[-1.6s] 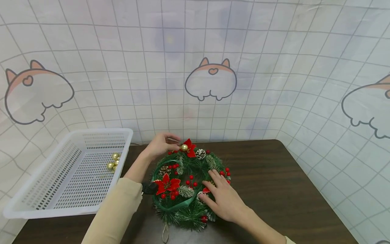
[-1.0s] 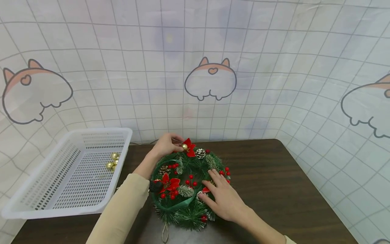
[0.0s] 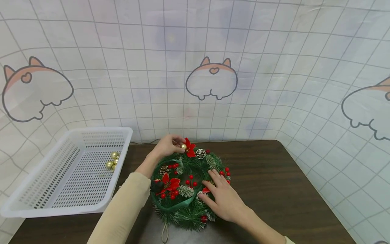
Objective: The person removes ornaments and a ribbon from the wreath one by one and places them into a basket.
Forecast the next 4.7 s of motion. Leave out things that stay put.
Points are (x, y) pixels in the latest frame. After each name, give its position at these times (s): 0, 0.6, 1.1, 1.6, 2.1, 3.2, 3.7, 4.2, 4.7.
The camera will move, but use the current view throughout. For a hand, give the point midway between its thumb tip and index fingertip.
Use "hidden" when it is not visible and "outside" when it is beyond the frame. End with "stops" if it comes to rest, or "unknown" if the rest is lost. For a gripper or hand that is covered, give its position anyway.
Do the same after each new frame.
small gold ball ornament: (183, 146) (181, 142) (176, 139) (171, 139) (166, 139) (151, 129) (137, 128) (124, 129) (114, 132)
left hand: (185, 145) (183, 142) (179, 139) (173, 138) (168, 138) (154, 130) (140, 128) (128, 128) (119, 131)

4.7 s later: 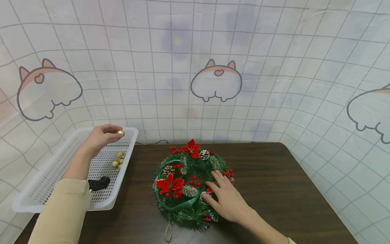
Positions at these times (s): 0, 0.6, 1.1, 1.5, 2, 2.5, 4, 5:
small gold ball ornament: (121, 132) (115, 142) (118, 151) (124, 153) stops
left hand: (125, 131) (119, 141) (122, 150) (122, 151) (123, 146) (130, 139) (151, 162) (159, 189)

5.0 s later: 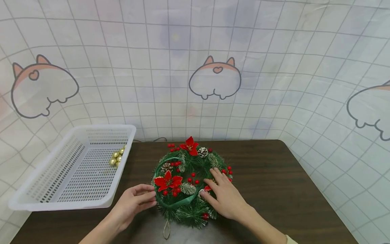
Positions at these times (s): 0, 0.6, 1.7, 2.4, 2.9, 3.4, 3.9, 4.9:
green satin ribbon: (161, 202) (161, 202) (161, 202) (154, 194) (152, 186) (149, 178) (143, 171) (130, 159)
left hand: (157, 188) (159, 197) (160, 197) (154, 187) (151, 181) (146, 172) (137, 163) (110, 144)

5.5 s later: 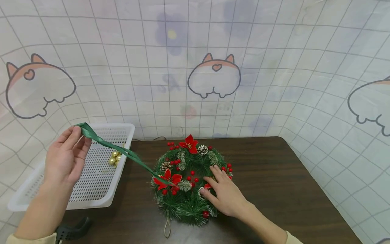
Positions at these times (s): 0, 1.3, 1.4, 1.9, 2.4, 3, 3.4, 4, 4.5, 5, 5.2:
green satin ribbon: (115, 147) (70, 123) (70, 123) (77, 118) (90, 120) (101, 129) (107, 134) (114, 141) (116, 147) (113, 154) (111, 157)
left hand: (85, 128) (39, 99) (39, 98) (57, 97) (72, 99) (88, 109) (94, 114) (104, 124) (110, 134) (114, 143) (115, 146)

